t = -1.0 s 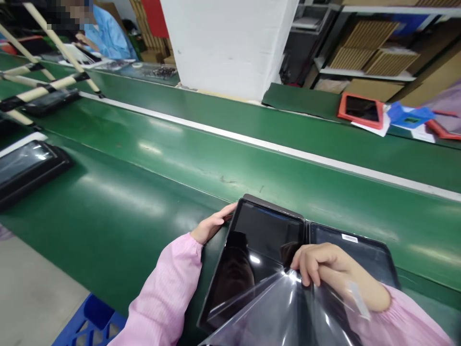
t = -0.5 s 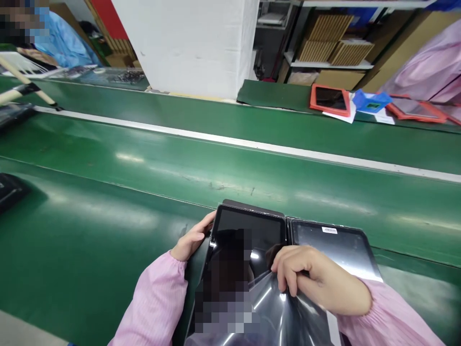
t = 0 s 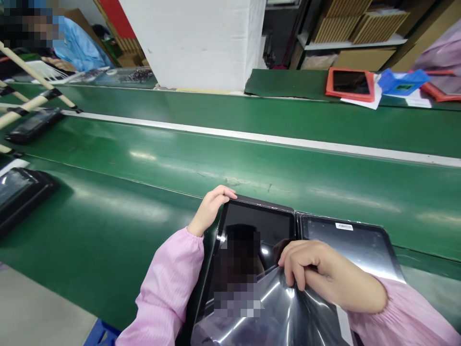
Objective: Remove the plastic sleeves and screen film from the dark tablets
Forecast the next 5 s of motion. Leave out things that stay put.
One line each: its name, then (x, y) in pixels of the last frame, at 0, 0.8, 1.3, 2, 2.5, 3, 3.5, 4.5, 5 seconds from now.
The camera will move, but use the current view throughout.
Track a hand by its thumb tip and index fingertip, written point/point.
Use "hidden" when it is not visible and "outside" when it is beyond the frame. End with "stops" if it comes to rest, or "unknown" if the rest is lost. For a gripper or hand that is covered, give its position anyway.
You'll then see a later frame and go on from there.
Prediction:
clear screen film with label: (277, 312) (274, 316) (270, 320) (249, 321) (246, 285) stops
clear screen film with label: (354, 274) (354, 274) (354, 274) (354, 274) (354, 274) (354, 274) (354, 274) outside (368, 331)
left hand: (227, 197)/(235, 200) (240, 201)/(233, 202) (236, 192)/(229, 203) (202, 204)/(213, 198) (217, 250)/(222, 211) (242, 311)/(257, 280) outside outside outside
right hand: (307, 274)/(308, 295) (307, 275)/(310, 298) (309, 278)/(307, 303) (305, 340)/(276, 324) (335, 270)/(346, 226) outside/(397, 312) (392, 267)/(390, 268) (373, 234)/(363, 236) (444, 273)/(399, 264)

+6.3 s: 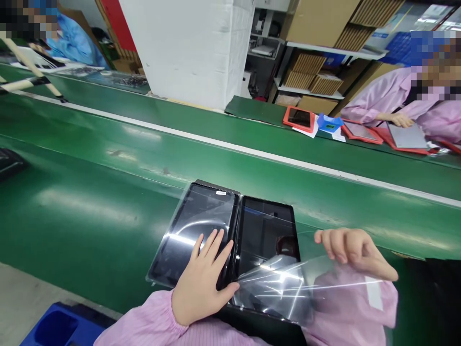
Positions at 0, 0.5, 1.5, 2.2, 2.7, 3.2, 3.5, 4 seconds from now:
dark tablet: (194, 234) (199, 239) (200, 241) (202, 256) (242, 197) (269, 210) (291, 207) (276, 210)
dark tablet: (269, 255) (268, 257) (279, 265) (202, 243) (236, 204) (266, 217) (278, 208) (267, 207)
clear screen film with label: (192, 235) (196, 239) (198, 242) hidden hidden hidden hidden hidden
clear screen film with label: (313, 284) (268, 253) (276, 252) (202, 237) (232, 194) (260, 208) (267, 197) (254, 205)
left hand: (232, 279)/(233, 242) (182, 237)/(171, 226) (184, 237)/(189, 223) (185, 232)/(192, 228) (214, 241)/(203, 217) (239, 206)/(230, 201) (253, 172)/(261, 186) (262, 181)/(282, 209)
right hand: (347, 252)/(351, 256) (285, 251)/(293, 246) (297, 244)/(294, 238) (227, 223)/(222, 227) (279, 231)/(276, 217) (266, 228)/(272, 221) (286, 228)/(293, 197) (268, 228)/(280, 192)

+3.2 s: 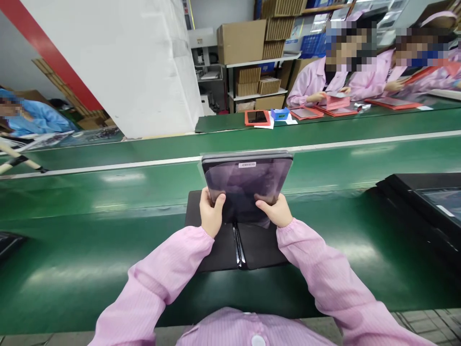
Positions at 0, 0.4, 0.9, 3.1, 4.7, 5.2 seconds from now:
dark tablet: (246, 185) (257, 177) (250, 185) (267, 181) (264, 178) (261, 180)
dark tablet: (246, 191) (249, 179) (243, 180) (251, 179) (254, 174) (252, 174)
clear screen film with label: (246, 192) (247, 181) (240, 186) (250, 185) (251, 180) (248, 181)
left hand: (225, 191)/(219, 192) (228, 165)/(238, 174) (238, 170)/(258, 184) (240, 172)/(253, 180) unknown
right hand: (249, 199)/(255, 195) (253, 186)/(252, 168) (244, 193)/(247, 169) (266, 182)/(258, 166) (265, 195)/(256, 171) (265, 207)/(257, 175)

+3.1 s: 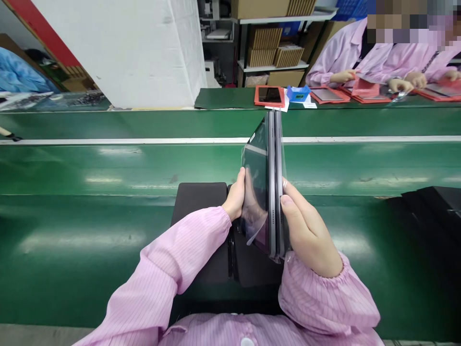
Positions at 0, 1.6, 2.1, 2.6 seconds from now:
right hand: (281, 194)/(271, 167) (277, 213)/(268, 174) (275, 231)/(269, 182) (288, 223)/(275, 181)

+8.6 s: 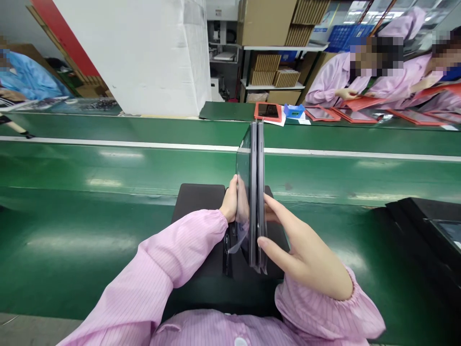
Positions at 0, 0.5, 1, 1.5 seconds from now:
dark tablet: (261, 195) (263, 185) (272, 183) (270, 191)
dark tablet: (248, 195) (249, 187) (256, 187) (254, 193)
clear screen film with label: (243, 196) (247, 188) (253, 188) (251, 193)
right hand: (260, 235)/(256, 193) (263, 217)/(257, 185) (276, 202)/(265, 175) (278, 216)/(265, 182)

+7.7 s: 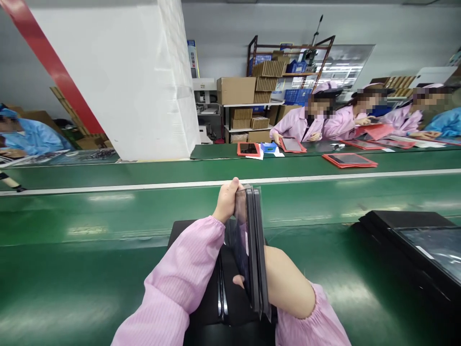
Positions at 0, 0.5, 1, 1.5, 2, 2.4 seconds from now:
dark tablet: (258, 248) (252, 214) (267, 217) (289, 229) (286, 230) (282, 236)
dark tablet: (245, 249) (241, 216) (251, 218) (267, 227) (266, 229) (264, 234)
clear screen film with label: (241, 249) (238, 217) (248, 219) (265, 228) (263, 229) (261, 234)
right hand: (242, 271)/(231, 247) (237, 253)/(245, 212) (247, 253)/(246, 223) (258, 262)/(259, 246) (257, 262)/(257, 253) unknown

